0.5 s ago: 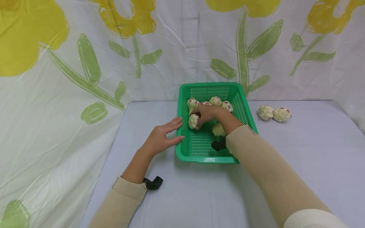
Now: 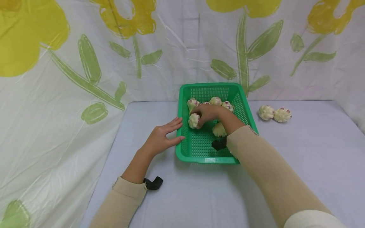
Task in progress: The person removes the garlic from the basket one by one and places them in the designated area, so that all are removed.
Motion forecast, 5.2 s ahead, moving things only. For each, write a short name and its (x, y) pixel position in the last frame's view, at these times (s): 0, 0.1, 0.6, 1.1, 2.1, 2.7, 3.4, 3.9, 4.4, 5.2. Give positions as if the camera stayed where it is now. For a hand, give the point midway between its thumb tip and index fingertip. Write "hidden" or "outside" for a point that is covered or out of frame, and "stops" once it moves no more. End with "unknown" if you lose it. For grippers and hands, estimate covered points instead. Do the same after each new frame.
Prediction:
white garlic bulb with purple marks: (194, 121) (194, 120) (194, 117) (194, 111) (195, 106) (196, 103) (199, 98) (214, 90) (239, 85) (286, 91)
right hand: (191, 121) (191, 121) (191, 118) (190, 111) (191, 106) (192, 104) (196, 98) (211, 90) (235, 85) (280, 89)

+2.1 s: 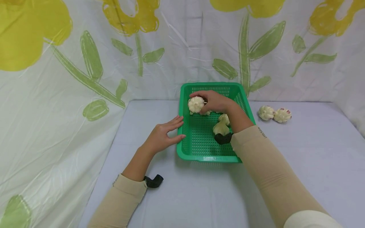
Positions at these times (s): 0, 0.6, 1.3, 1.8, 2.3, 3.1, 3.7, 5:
white garlic bulb with purple marks: (196, 104) (197, 102) (201, 97) (216, 89) (241, 85) (287, 92) (301, 101) (301, 118)
right hand: (192, 105) (193, 103) (198, 97) (212, 89) (237, 85) (281, 90) (297, 99) (300, 117)

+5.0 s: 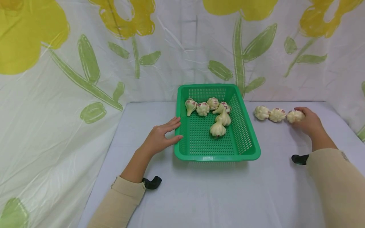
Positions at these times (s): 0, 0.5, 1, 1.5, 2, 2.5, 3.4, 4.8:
right hand: (293, 116) (292, 117) (292, 117) (291, 116) (290, 116) (289, 116) (288, 111) (231, 105)

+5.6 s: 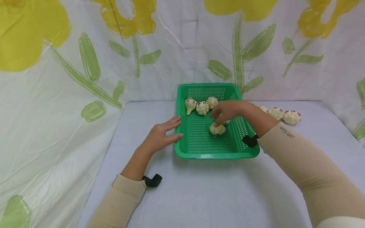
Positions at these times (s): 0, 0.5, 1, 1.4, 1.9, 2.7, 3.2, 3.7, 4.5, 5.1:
white garlic bulb with purple marks: (217, 129) (217, 129) (211, 129) (209, 128) (204, 124) (202, 124) stops
right hand: (210, 122) (207, 127) (202, 129) (200, 129) (197, 120) (198, 124) stops

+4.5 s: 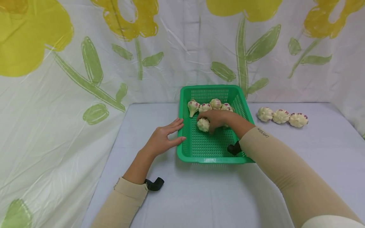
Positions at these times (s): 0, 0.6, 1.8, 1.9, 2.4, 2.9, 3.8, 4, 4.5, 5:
white garlic bulb with purple marks: (204, 125) (203, 124) (200, 120) (200, 120) (200, 118) (199, 113) (222, 94) (232, 90) (258, 89) (273, 105)
right hand: (201, 127) (200, 126) (197, 123) (196, 122) (196, 120) (195, 115) (216, 96) (226, 92) (252, 89) (267, 106)

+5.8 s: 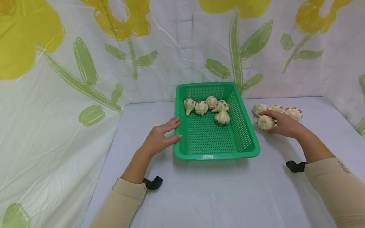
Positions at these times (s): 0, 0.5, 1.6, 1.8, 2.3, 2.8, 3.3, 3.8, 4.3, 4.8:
right hand: (261, 123) (261, 126) (260, 126) (259, 124) (261, 122) (261, 121) (263, 120) (263, 120) (264, 118) (263, 112)

